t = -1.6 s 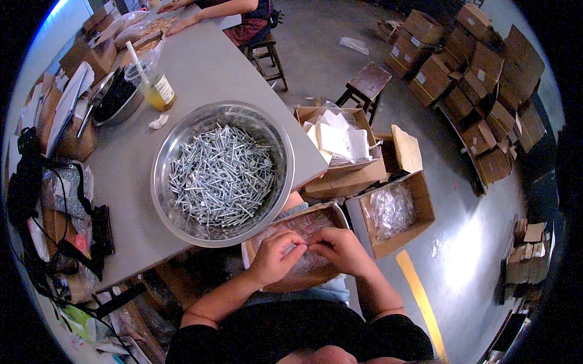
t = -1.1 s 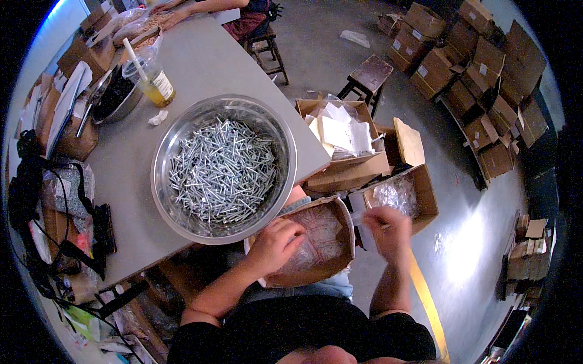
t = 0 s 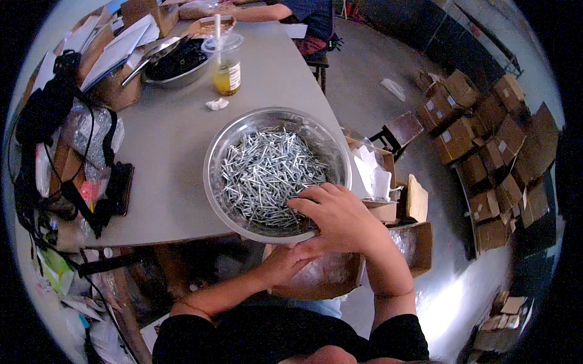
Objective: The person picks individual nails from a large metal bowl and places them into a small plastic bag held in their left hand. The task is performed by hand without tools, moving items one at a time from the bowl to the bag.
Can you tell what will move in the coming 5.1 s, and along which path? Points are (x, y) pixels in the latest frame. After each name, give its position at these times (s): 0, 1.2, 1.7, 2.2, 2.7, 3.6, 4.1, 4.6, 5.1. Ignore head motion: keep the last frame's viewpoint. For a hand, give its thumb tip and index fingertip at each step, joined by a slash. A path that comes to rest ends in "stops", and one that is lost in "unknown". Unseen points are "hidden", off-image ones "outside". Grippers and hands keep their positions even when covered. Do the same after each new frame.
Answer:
small clear plastic bag: (312, 270) (311, 273) (312, 269) (308, 269) (323, 270) (378, 257) hidden hidden hidden
few silver nails: hidden (313, 229) (330, 238) hidden hidden hidden hidden hidden hidden
left hand: (314, 260)/(320, 251) (316, 262)/(315, 260) (320, 268)/(316, 263) (317, 280)/(327, 262) (330, 288)/(336, 260) (320, 262)/(321, 253) (328, 270)/(335, 264) (332, 272)/(337, 266) (330, 268)/(330, 266)
right hand: (300, 242)/(294, 203) (332, 234)/(327, 231) (338, 245)/(335, 239) (321, 282)/(313, 272) (325, 277)/(323, 267) (380, 261)/(385, 255) (383, 255)/(390, 247) (428, 350)/(433, 337) (368, 361)/(354, 356)

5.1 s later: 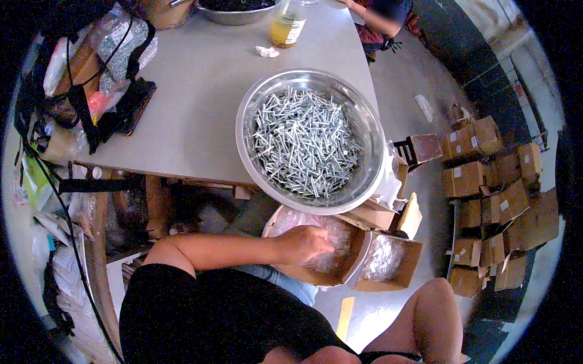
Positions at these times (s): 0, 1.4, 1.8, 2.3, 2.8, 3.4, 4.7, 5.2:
small clear plastic bag: hidden (329, 241) (323, 248) (318, 251) (319, 252) (394, 249) hidden hidden
few silver nails: hidden (335, 179) (336, 242) (317, 249) hidden hidden hidden hidden
left hand: (322, 254)/(323, 252) (324, 250)/(328, 242) (324, 261)/(319, 247) (326, 270)/(324, 255) (325, 245)/(326, 239) (322, 247)/(326, 241) (319, 243)/(317, 241) (322, 248)/(325, 242)
right hand: (355, 362)/(347, 354) (336, 189)/(336, 178) (327, 249)/(333, 238) (322, 260)/(326, 252) (330, 249)/(336, 246) (390, 257)/(396, 254) (335, 217)/(334, 202) (344, 208)/(345, 201)

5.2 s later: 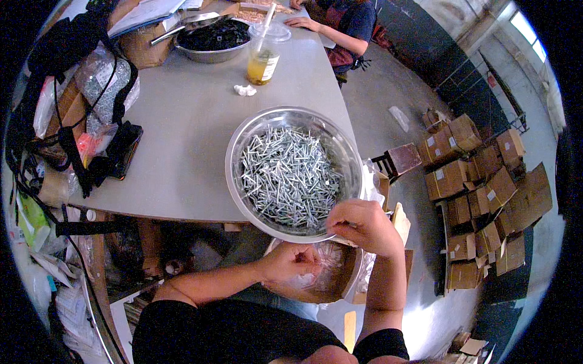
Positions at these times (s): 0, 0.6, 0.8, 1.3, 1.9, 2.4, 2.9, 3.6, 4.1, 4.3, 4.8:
small clear plastic bag: (310, 275) (308, 272) (311, 268) (308, 271) (313, 273) (327, 273) (318, 275) (389, 267) hidden hidden hidden
few silver nails: (328, 230) (323, 237) (327, 240) (308, 269) (315, 273) hidden hidden hidden hidden hidden hidden
left hand: (317, 270)/(319, 264) (315, 269)/(314, 265) (319, 274)/(316, 267) (325, 287)/(321, 272) (325, 295)/(328, 279) (331, 291)/(331, 276) (326, 274)/(325, 269) (312, 277)/(319, 269) (314, 277)/(316, 271) (308, 270)/(312, 264) (313, 267)/(315, 262)
right hand: (333, 232)/(332, 226) (333, 240)/(329, 235) (336, 246)/(334, 239) (317, 277)/(315, 265) (324, 274)/(324, 267) (321, 286)/(321, 273) (328, 278)/(334, 273) (389, 271)/(396, 268) (324, 243)/(332, 216) (307, 240)/(310, 212) (323, 241)/(316, 229)

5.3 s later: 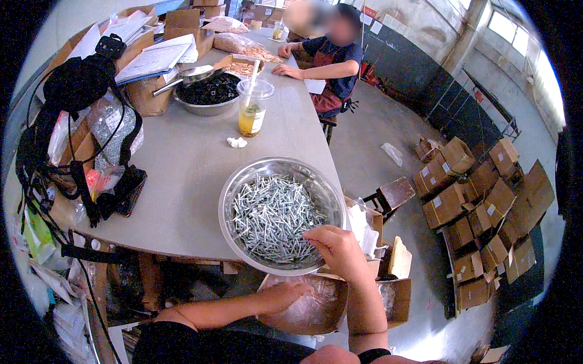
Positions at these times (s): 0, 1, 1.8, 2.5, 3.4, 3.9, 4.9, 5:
small clear plastic bag: (312, 298) (314, 298) hidden hidden (300, 308) (304, 305) hidden hidden
few silver nails: (306, 237) (328, 246) hidden hidden (304, 306) hidden hidden hidden
left hand: (304, 296)/(311, 291) (310, 301)/(312, 297) (313, 300)/(315, 297) (309, 305)/(311, 301) (307, 323)/(310, 312) (303, 302)/(305, 297) (298, 317)/(303, 315) (300, 317)/(305, 314)
right hand: (311, 243)/(309, 237) (333, 252)/(333, 249) (316, 312)/(316, 307) (327, 304)/(327, 299) (309, 313)/(310, 303) (312, 308)/(317, 303) (362, 295)/(369, 293) (359, 293)/(366, 290)

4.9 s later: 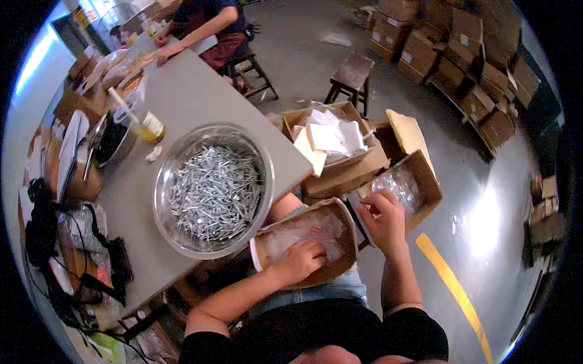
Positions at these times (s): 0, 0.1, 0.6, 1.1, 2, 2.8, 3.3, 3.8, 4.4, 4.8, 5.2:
small clear plastic bag: hidden hidden (307, 254) (304, 252) (301, 250) (290, 247) (302, 248) (304, 250) (307, 252) (312, 256) (382, 196)
few silver nails: hidden hidden hidden hidden (254, 236) (253, 246) (282, 255) hidden hidden hidden hidden
left hand: (318, 260)/(322, 255) (318, 260)/(322, 254) (304, 246)/(308, 237) (303, 243)/(301, 224) (302, 249)/(304, 247) (304, 241)/(295, 221) (311, 248)/(304, 243) (317, 264)/(318, 250) (304, 245)/(302, 238) (309, 252)/(307, 251) (319, 254)/(321, 244)
right hand: (359, 206)/(366, 200) (352, 207)/(358, 200) (253, 245)/(242, 216) (256, 246)/(240, 219) (263, 228)/(254, 227) (280, 251)/(256, 247) (308, 266)/(286, 263) (305, 270)/(289, 263) (315, 246)/(314, 241) (323, 253)/(322, 248) (381, 207)/(390, 208)

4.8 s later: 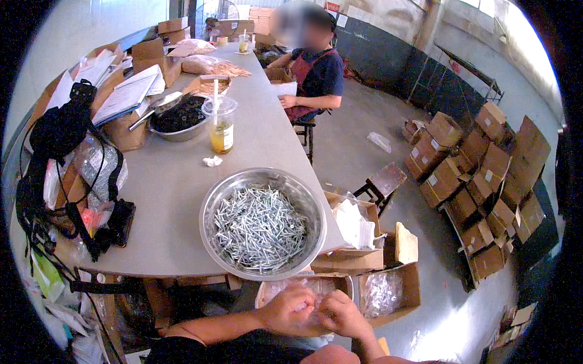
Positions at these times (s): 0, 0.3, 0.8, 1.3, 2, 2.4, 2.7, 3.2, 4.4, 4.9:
small clear plastic bag: (311, 312) (379, 288) hidden hidden hidden hidden hidden hidden hidden hidden
few silver nails: hidden hidden hidden hidden (291, 275) (318, 300) (313, 310) (306, 317) (313, 298) (301, 304)
left hand: (312, 308)/(310, 306) (305, 316)/(310, 309) (306, 315)/(311, 305) (298, 312)/(312, 297) (307, 297)/(310, 293) (300, 299)/(302, 297) (305, 297)/(305, 297) (306, 300)/(303, 302) (304, 309)/(303, 301) (311, 318)/(310, 307)
right hand: (320, 313)/(322, 309) (375, 296)/(382, 299) (349, 282)/(356, 272) (288, 285)/(281, 264) (297, 278)/(292, 269) (319, 306)/(319, 297) (313, 316)/(313, 312) (307, 318)/(307, 316) (315, 302)/(316, 295) (305, 310)/(305, 300)

